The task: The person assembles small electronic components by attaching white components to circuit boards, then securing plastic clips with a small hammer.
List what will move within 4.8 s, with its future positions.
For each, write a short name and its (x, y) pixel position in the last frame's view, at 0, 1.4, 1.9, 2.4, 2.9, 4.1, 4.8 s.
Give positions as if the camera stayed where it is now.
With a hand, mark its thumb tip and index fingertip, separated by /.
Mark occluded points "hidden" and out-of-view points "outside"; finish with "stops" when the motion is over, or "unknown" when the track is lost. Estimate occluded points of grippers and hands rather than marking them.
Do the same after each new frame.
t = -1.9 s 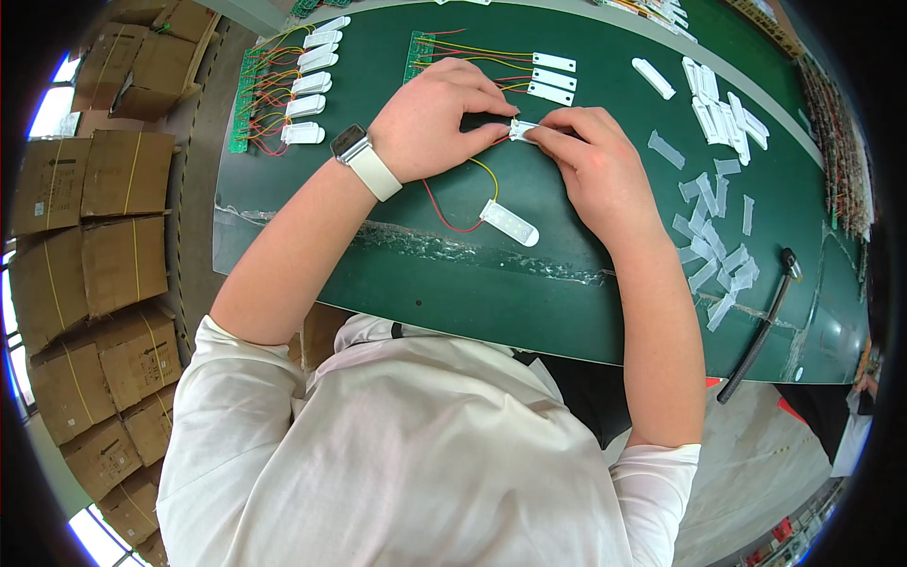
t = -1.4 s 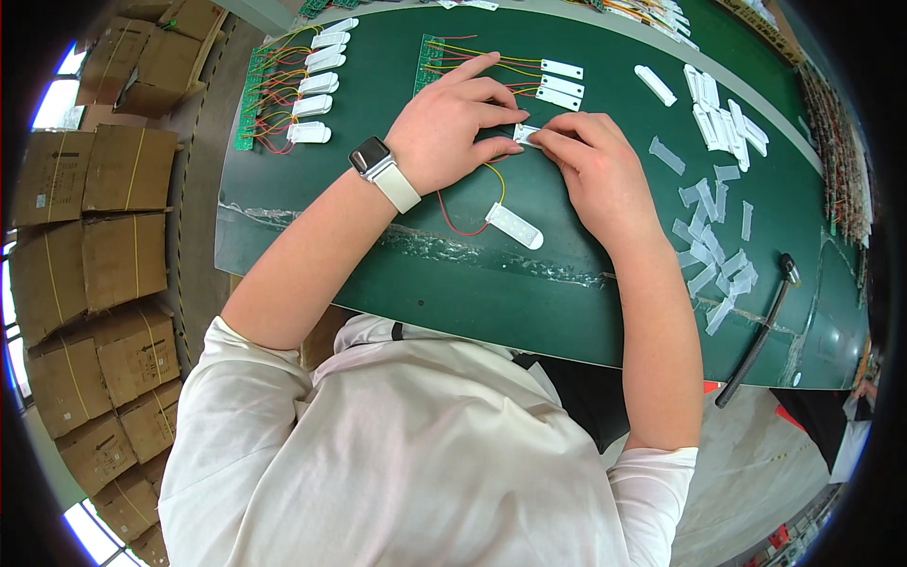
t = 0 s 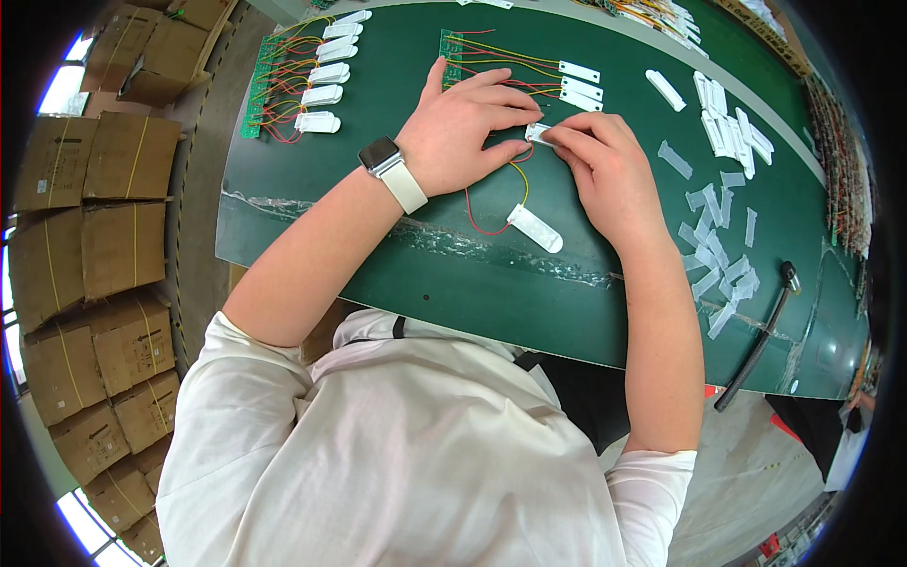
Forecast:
left hand: (512, 145)/(532, 117) (530, 156)/(539, 107) (535, 152)/(544, 101) (532, 153)/(543, 99) (539, 158)/(551, 104) (528, 169)/(548, 110) (541, 167)/(555, 108)
right hand: (561, 148)/(552, 135) (569, 145)/(560, 132) (573, 156)/(551, 138) (580, 160)/(550, 141) (585, 160)/(555, 140) (682, 177)/(695, 163) (677, 165)/(678, 163)

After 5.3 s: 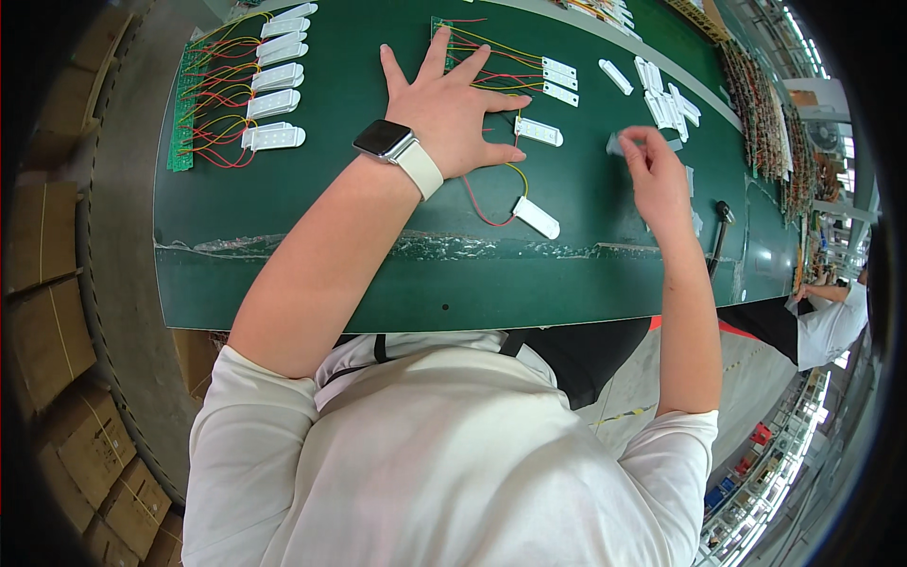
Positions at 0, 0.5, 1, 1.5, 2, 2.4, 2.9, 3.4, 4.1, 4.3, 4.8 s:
small hammer with black grip: (719, 249) (719, 249) (719, 249) (719, 249) (719, 249) (709, 262) (709, 264) (582, 198) (618, 199) (609, 194) (674, 217)
translucent plastic cover: (618, 145) (626, 158) (548, 127) (538, 130) stops
left hand: (511, 157)/(518, 99) (512, 157)/(519, 100) (511, 156)/(517, 99) (512, 158)/(517, 101) (506, 158)/(517, 99) (480, 156)/(498, 96) (505, 153)/(514, 96) stops
right hand: (626, 141)/(627, 142) (614, 166)/(620, 148) (543, 137)/(550, 115) (526, 141)/(535, 118) (598, 155)/(613, 127) (692, 272)/(708, 276) (698, 286)/(686, 269) (602, 232)/(593, 220) (622, 236)/(617, 217) (613, 231)/(611, 213) (666, 256)/(673, 237)

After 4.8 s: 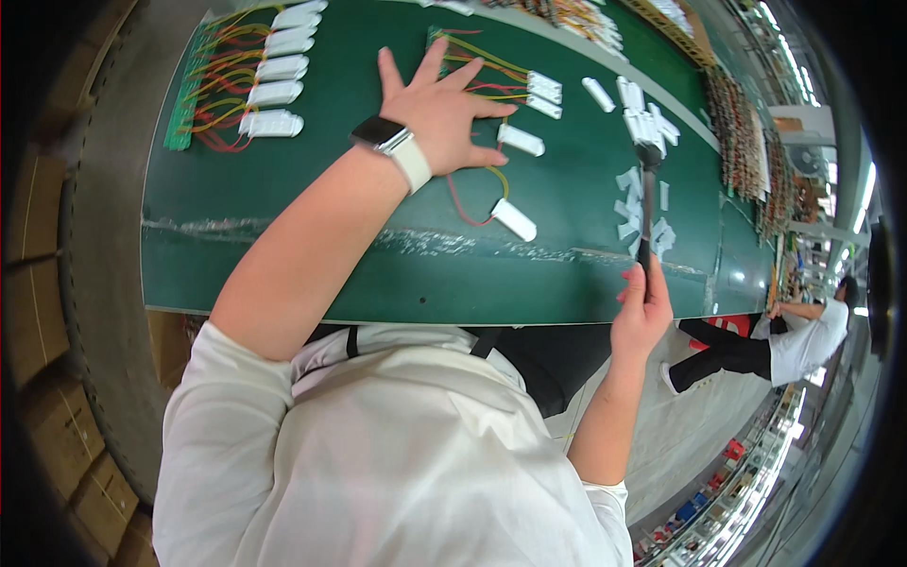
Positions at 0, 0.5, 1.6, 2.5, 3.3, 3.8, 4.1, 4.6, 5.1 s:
small hammer with black grip: (646, 227) (684, 254) (687, 262) stops
white plastic housing: (598, 94) (598, 94) (560, 116) (545, 123) (552, 117) (549, 118) (547, 118) (543, 117) (534, 116)
white wired LED plate: (544, 92) (544, 92) (540, 108) (540, 80) (538, 112) (550, 106) stops
left hand: (492, 161)/(502, 107) (475, 121)/(478, 99) (453, 99)/(450, 95) (451, 91)/(445, 84) (465, 117)/(465, 112) (488, 114)/(503, 81) (501, 111)/(496, 91) (485, 107)/(477, 99) (484, 111)/(484, 102)
right hand: (638, 265)/(645, 248) (684, 250)/(690, 240) (555, 131)/(559, 105) (542, 140)/(547, 113) (541, 125)/(545, 108) (549, 120)/(542, 108) (546, 118)/(540, 107) (537, 115)/(535, 106) (532, 114)/(528, 103)

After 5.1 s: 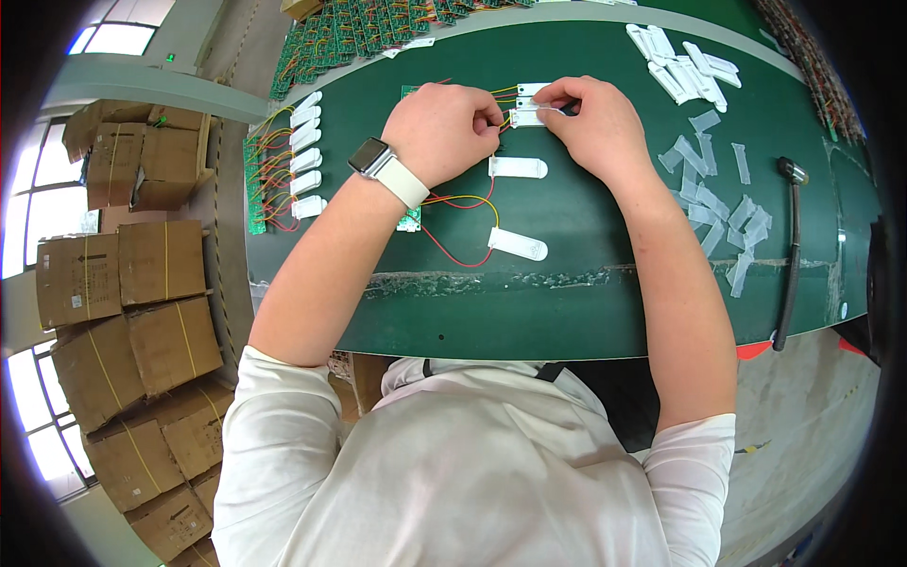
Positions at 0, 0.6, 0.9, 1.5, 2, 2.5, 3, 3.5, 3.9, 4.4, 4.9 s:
left hand: (485, 132)/(487, 121) (487, 109)/(491, 98) (490, 114)/(494, 107) (490, 142)/(497, 113) (493, 141)/(502, 114) (496, 143)/(504, 113) (499, 145)/(505, 113) (507, 150)/(505, 111) (517, 151)/(511, 113) stops
right hand: (545, 112)/(540, 102) (540, 118)/(534, 111) (538, 121)/(534, 114) (538, 124)/(532, 119) (537, 123)/(533, 119) (529, 127)/(533, 121) (530, 125)/(533, 119) (529, 126)/(536, 120) (538, 127)/(546, 116) (697, 156)/(713, 138) (680, 151)/(696, 139)

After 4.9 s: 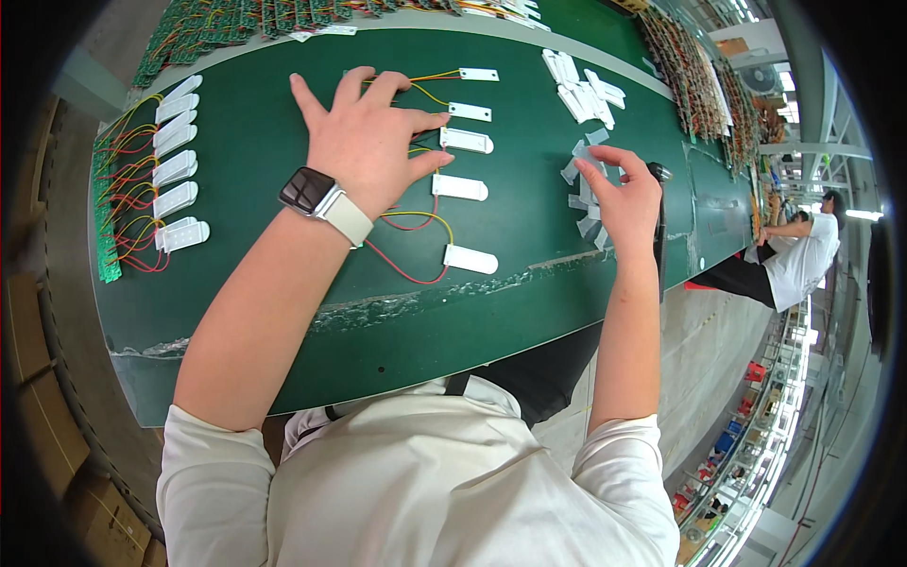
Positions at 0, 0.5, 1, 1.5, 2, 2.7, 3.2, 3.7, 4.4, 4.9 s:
small hammer with black grip: (662, 227) (662, 227) (662, 227) (662, 227) (662, 227) (662, 227) (678, 240) (554, 212) (683, 218) (677, 239)
translucent plastic cover: (575, 167) (493, 131) (514, 139) (472, 138) stops
right hand: (579, 163)/(592, 153) (501, 137)/(503, 125) (513, 151)/(517, 135) (476, 153)/(476, 128) (472, 153)/(473, 130) (626, 195)/(649, 173) (675, 260)/(669, 259) (557, 254)/(564, 236) (640, 265)/(643, 246) (672, 265)/(682, 259)

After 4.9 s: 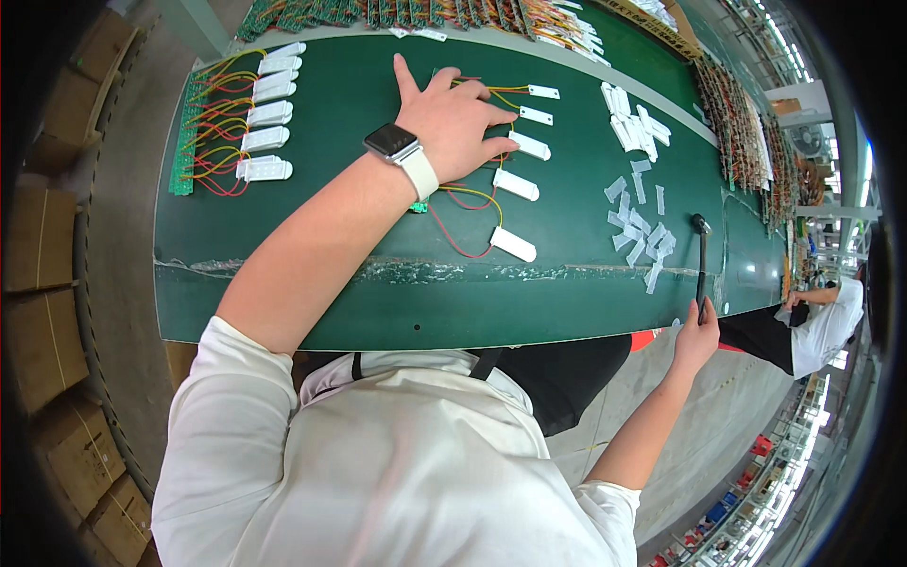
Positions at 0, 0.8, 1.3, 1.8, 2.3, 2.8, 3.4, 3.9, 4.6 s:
white plastic housing: (624, 133) (627, 130) (612, 137) (597, 127) (562, 126) (544, 125) (543, 123) (539, 123) (536, 123)
left hand: (502, 147)/(499, 116) (503, 187)/(497, 135) (482, 100)/(493, 89) (483, 93)/(482, 89) (482, 98)/(479, 89) (489, 103)/(484, 96) (486, 104)/(480, 100) (485, 106)/(481, 99) (499, 110)/(501, 109)
right hand: (695, 298)/(705, 296) (608, 131)/(618, 119) (597, 138)/(604, 116) (581, 122)/(582, 106) (560, 122)/(569, 117) (544, 139)/(544, 108) (531, 134)/(529, 112) (531, 132)/(526, 124) (530, 130)/(526, 122)

